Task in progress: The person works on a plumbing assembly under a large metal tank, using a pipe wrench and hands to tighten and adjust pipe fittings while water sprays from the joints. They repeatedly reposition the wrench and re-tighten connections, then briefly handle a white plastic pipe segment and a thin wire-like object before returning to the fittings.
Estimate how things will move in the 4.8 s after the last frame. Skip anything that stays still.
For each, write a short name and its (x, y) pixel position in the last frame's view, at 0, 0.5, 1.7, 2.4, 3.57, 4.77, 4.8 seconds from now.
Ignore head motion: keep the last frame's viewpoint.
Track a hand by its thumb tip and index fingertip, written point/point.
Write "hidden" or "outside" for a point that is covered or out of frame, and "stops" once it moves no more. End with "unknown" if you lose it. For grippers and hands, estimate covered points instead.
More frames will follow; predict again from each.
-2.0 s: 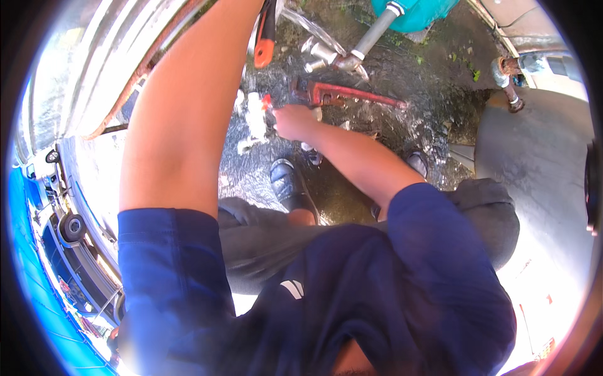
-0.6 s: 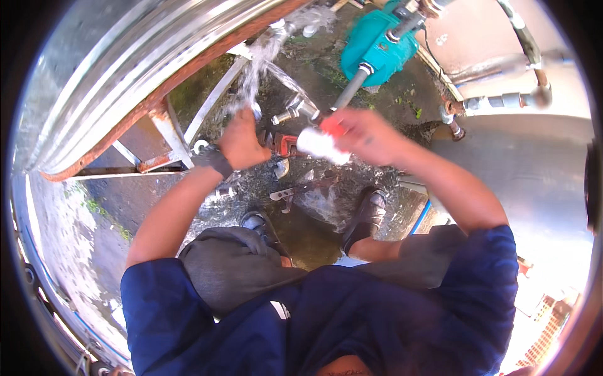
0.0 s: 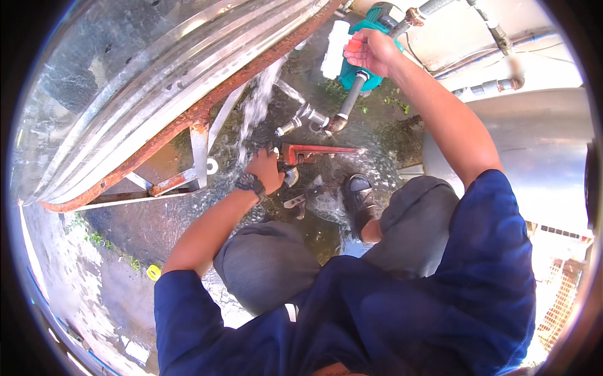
white plastic valve with red handle: (336, 50) (274, 94) (232, 290) (206, 285) (231, 246) (216, 265) (212, 265)
orange and black handled wrench: (282, 167) (250, 193) stops
yellow spool of white thread tape: hidden hidden hidden (206, 255) hidden (250, 227) (250, 227)
strip of white thread tape: hidden hidden hidden hidden (230, 238) (214, 222) (213, 223)
left hand: (280, 173)/(273, 155) (304, 132)/(276, 114) (216, 278)/(225, 270) (203, 277)/(195, 275) (237, 247)/(224, 240) (206, 263)/(208, 245) (202, 264)/(204, 245)
right hand: (355, 35)/(351, 41) (291, 70)/(278, 71) (235, 291)/(225, 292) (218, 261)/(210, 254) (234, 238)/(227, 234) (230, 201)/(230, 199) (229, 201)/(229, 199)

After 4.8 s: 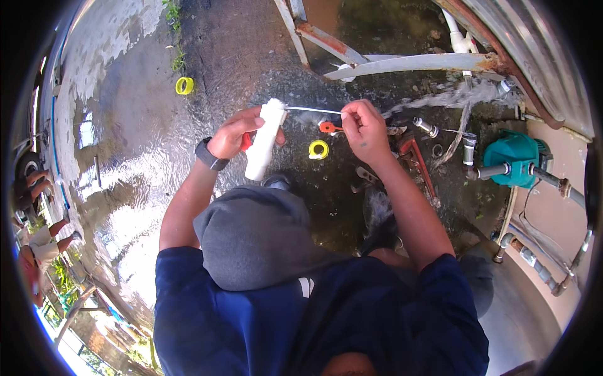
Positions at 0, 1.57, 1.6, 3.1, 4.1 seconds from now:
white plastic valve with red handle: (264, 139) (290, 129) (299, 128) (402, 128) (353, 111)
strip of white thread tape: (313, 110) (389, 98) (401, 98) (500, 147) (493, 130)
left hand: (260, 127)/(276, 116) (290, 141)/(312, 113) (298, 142)/(325, 111) (409, 157)/(420, 129) (363, 73)/(395, 109)
right hand: (345, 114)/(347, 113) (461, 111)/(466, 110) (477, 115)/(481, 115) (568, 176)/(565, 172) (567, 198)/(563, 197)

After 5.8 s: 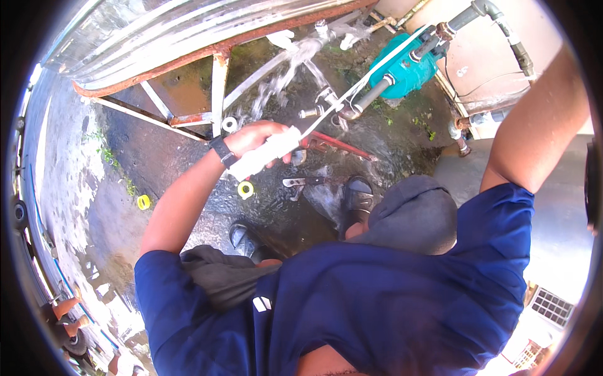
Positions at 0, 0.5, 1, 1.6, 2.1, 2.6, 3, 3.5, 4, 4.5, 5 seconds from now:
white plastic valve with red handle: (266, 153) (279, 165) (310, 228) (102, 121) (166, 125) (331, 181) (199, 133) (226, 114) (324, 166) (270, 104) (275, 110)
strip of white thread tape: (363, 80) (328, 75) (365, 123) (233, 7) (344, 71) (358, 81) (308, 36) (372, 65) (305, 68) (345, 74) (361, 116)
left hand: (288, 130)/(298, 144) (307, 149)/(311, 160) (302, 231)/(307, 214) (73, 103)/(103, 63) (184, 86)/(173, 84) (323, 189)/(326, 171) (207, 117)/(225, 81) (244, 87)/(236, 82) (319, 170)/(329, 154) (284, 115)/(276, 76) (297, 94)/(283, 76)

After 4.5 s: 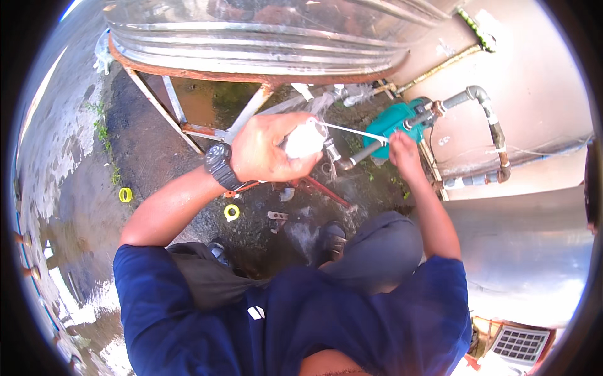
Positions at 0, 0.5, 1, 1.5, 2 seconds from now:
white plastic valve with red handle: (303, 142) (292, 147) (338, 183) (305, 135) (337, 170)
strip of white thread tape: (354, 132) (368, 168) (346, 132) (362, 153) (348, 134)
left hand: (311, 153)/(315, 122) (314, 138)/(305, 120) (341, 191)/(342, 167) (330, 128)/(321, 110) (342, 178)/(344, 162)
right hand: (392, 137)/(390, 144) (414, 205)/(421, 202) (344, 96)/(350, 97) (394, 186)/(397, 185) (352, 109)/(358, 103)

